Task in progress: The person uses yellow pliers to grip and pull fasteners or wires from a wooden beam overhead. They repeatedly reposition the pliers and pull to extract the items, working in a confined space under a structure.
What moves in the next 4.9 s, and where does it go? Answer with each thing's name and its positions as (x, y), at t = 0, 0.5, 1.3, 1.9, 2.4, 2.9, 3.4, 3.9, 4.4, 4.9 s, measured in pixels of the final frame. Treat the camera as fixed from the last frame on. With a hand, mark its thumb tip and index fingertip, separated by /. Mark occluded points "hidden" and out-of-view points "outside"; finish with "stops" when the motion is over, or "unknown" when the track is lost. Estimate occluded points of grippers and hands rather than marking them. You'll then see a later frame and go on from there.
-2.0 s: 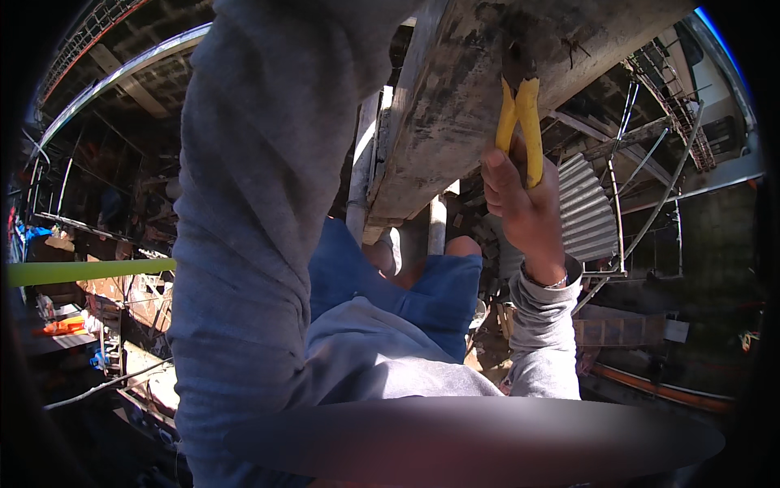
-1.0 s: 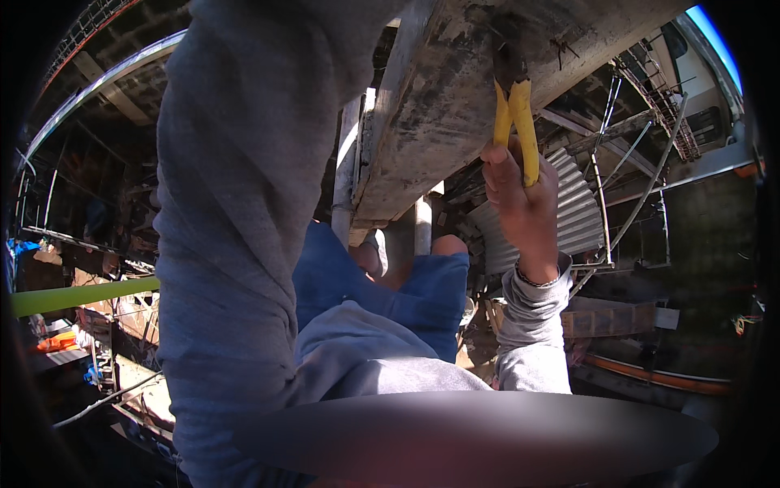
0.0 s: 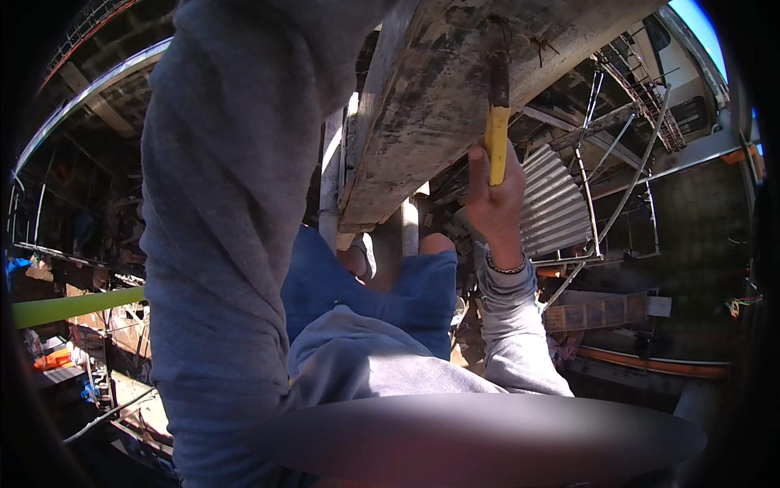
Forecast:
yellow-handled pliers: (497, 118) (359, 256) (467, 217) (380, 286) (418, 272) (428, 289) stops
left hand: outside outside (467, 50)/(465, 34) (463, 62)/(435, 70) (501, 79)/(495, 75) (463, 57)/(474, 53) (435, 36)/(441, 36) (441, 54)/(454, 27) (459, 47)/(451, 43) (448, 68)/(438, 56)
right hand: (474, 144)/(476, 153) (352, 277)/(346, 284) (466, 237)/(441, 207) (381, 305)/(369, 295) (415, 288)/(406, 275) (431, 303)/(414, 286) stops

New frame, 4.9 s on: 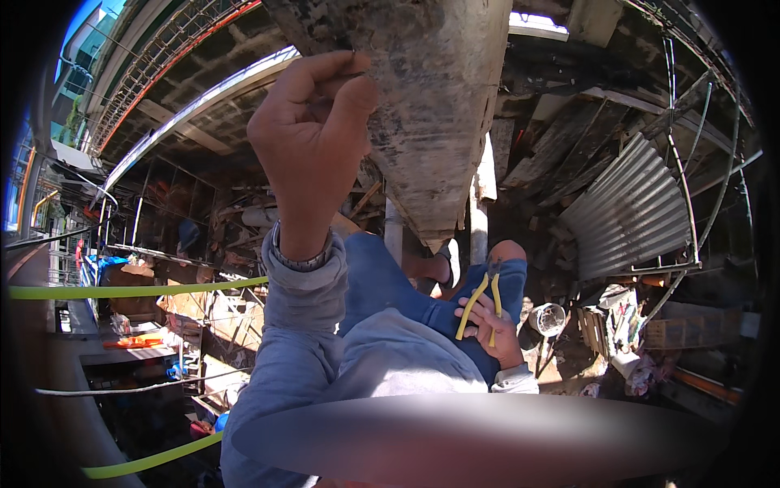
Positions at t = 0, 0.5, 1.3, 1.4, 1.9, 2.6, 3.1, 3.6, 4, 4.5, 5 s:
yellow-handled pliers: (486, 293) (486, 293) (488, 285) (491, 267) (444, 231) (423, 238) (419, 105) (419, 92) (432, 61) (420, 56) (414, 64)
left hand: (363, 74)/(357, 64) (367, 35)/(371, 25) (298, 11)/(277, 8) (312, 58)/(308, 50) (430, 8)/(416, 52) (361, 19)/(351, 8) (374, 50)/(365, 45) (397, 97)/(355, 70) (420, 85)/(406, 103) (418, 65)/(410, 91) (412, 75)/(405, 92)
right hand: (488, 310)/(473, 291) (488, 310)/(474, 291) (487, 304)/(473, 283) (490, 291)/(473, 264) (447, 272)/(433, 234) (422, 291)/(402, 234) (426, 161)/(414, 119) (437, 125)/(423, 100) (494, 93)/(481, 110) (467, 87)/(458, 114) (421, 151)/(413, 143)

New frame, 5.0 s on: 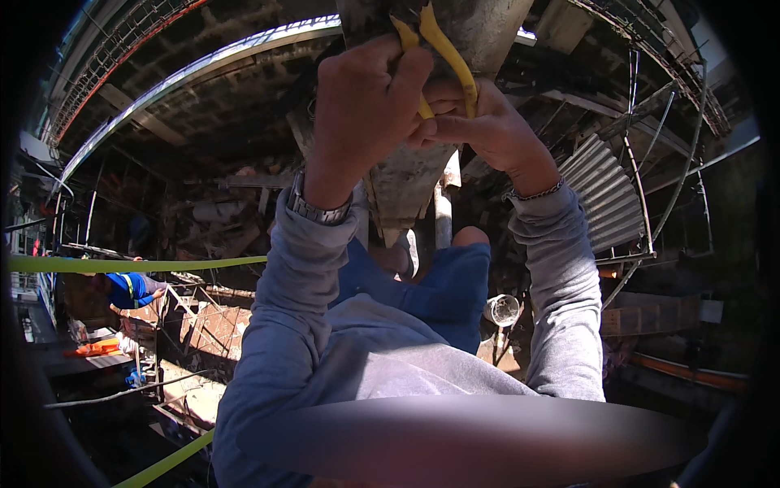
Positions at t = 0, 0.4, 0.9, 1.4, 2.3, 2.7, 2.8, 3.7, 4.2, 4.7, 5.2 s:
yellow-handled pliers: (424, 44) (419, 39) (458, 192) (439, 188) (383, 63) (374, 39) (375, 34) (388, 43) (448, 240) (421, 264) (424, 229)
left hand: (424, 52)/(409, 69) (417, 54)/(403, 76) (361, 104)/(367, 82) outside outside (363, 43)/(340, 49) (365, 44)/(337, 55) (356, 47)/(345, 41) (412, 248)/(414, 244) (401, 256)/(406, 246) (429, 224)/(428, 218)
right hand: (424, 121)/(409, 116) (386, 134)/(401, 145) (454, 221)/(442, 209) (456, 220)/(424, 203) (404, 97)/(356, 83) (381, 77)/(336, 66) (385, 70)/(341, 58) (317, 66)/(336, 87) (436, 260)/(426, 267) (419, 282)/(410, 278) (415, 259)/(420, 232)

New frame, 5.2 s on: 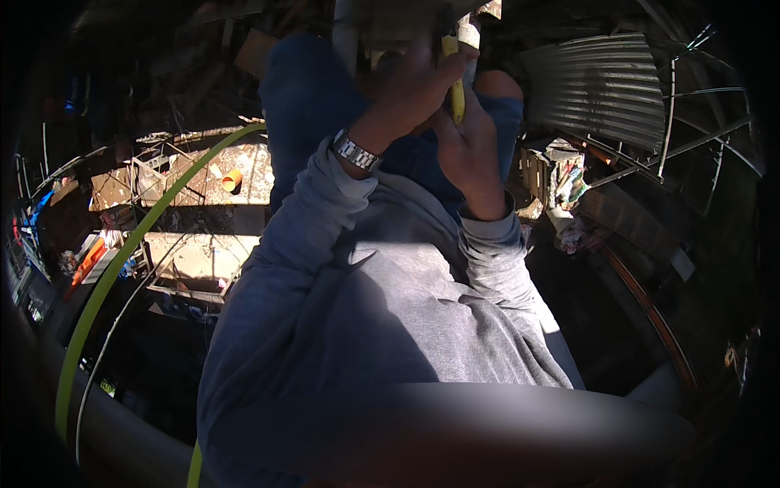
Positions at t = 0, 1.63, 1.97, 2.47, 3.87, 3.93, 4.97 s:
yellow-handled pliers: (453, 66) (436, 84) (431, 93) (415, 73) (433, 87) (435, 87) (440, 104)
left hand: (464, 62)/(457, 51) (461, 25)/(456, 15) (458, 12)/(451, 50) (450, 15)/(444, 46) (456, 5)/outside (458, 2)/outside (464, 25)/(451, 8)
right hand: (435, 107)/(445, 68) (426, 137)/(456, 70) (411, 125)/(442, 76) (445, 89)/(376, 90) (408, 109)/(398, 100) (409, 108)/(399, 100) (454, 99)/(417, 99)

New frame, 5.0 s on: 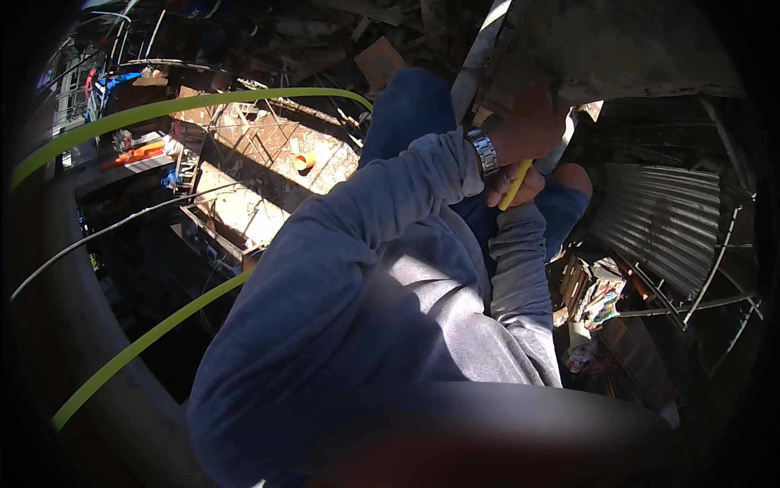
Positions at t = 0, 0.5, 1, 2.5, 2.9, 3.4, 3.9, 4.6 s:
yellow-handled pliers: (520, 174) (550, 130) (512, 153) (509, 145) (503, 145) (494, 154) (519, 135) (516, 149)
left hand: (564, 115)/(560, 97) (566, 101)/(567, 108) (556, 88)/(539, 76) (547, 92)/(533, 75) (548, 82)/(527, 57) (545, 91)/(527, 108) (546, 98)/(539, 122) (543, 99)/(540, 99)
right hand: (533, 175)/(504, 162) (520, 157)/(522, 164) (493, 158)/(492, 146) (494, 144)/(517, 134) (477, 142)/(497, 122) (486, 163)/(483, 139) (490, 153)/(478, 156) (479, 147)/(488, 134)

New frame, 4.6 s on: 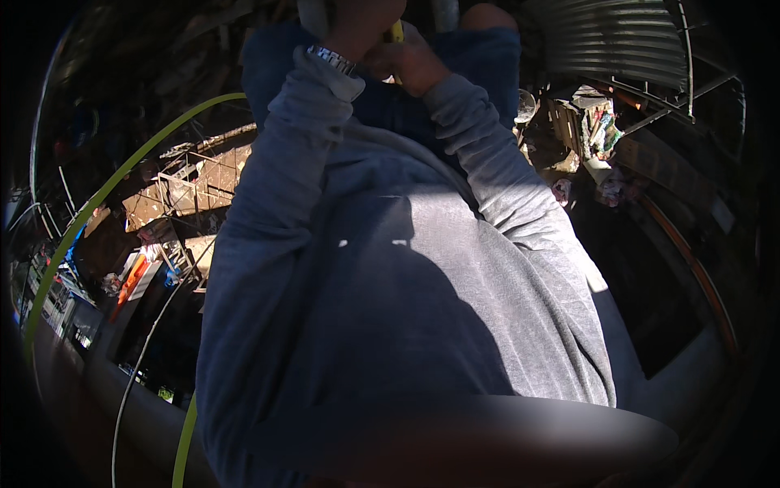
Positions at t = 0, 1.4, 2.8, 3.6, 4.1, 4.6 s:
yellow-handled pliers: (396, 27) (389, 22) (484, 87) (475, 82) (474, 77) (448, 47)
right hand: (356, 52)/(362, 34) (386, 57)/(364, 38) (478, 116)/(470, 93) (476, 108)/(458, 88) (476, 107)/(455, 88) (452, 87)/(431, 53)

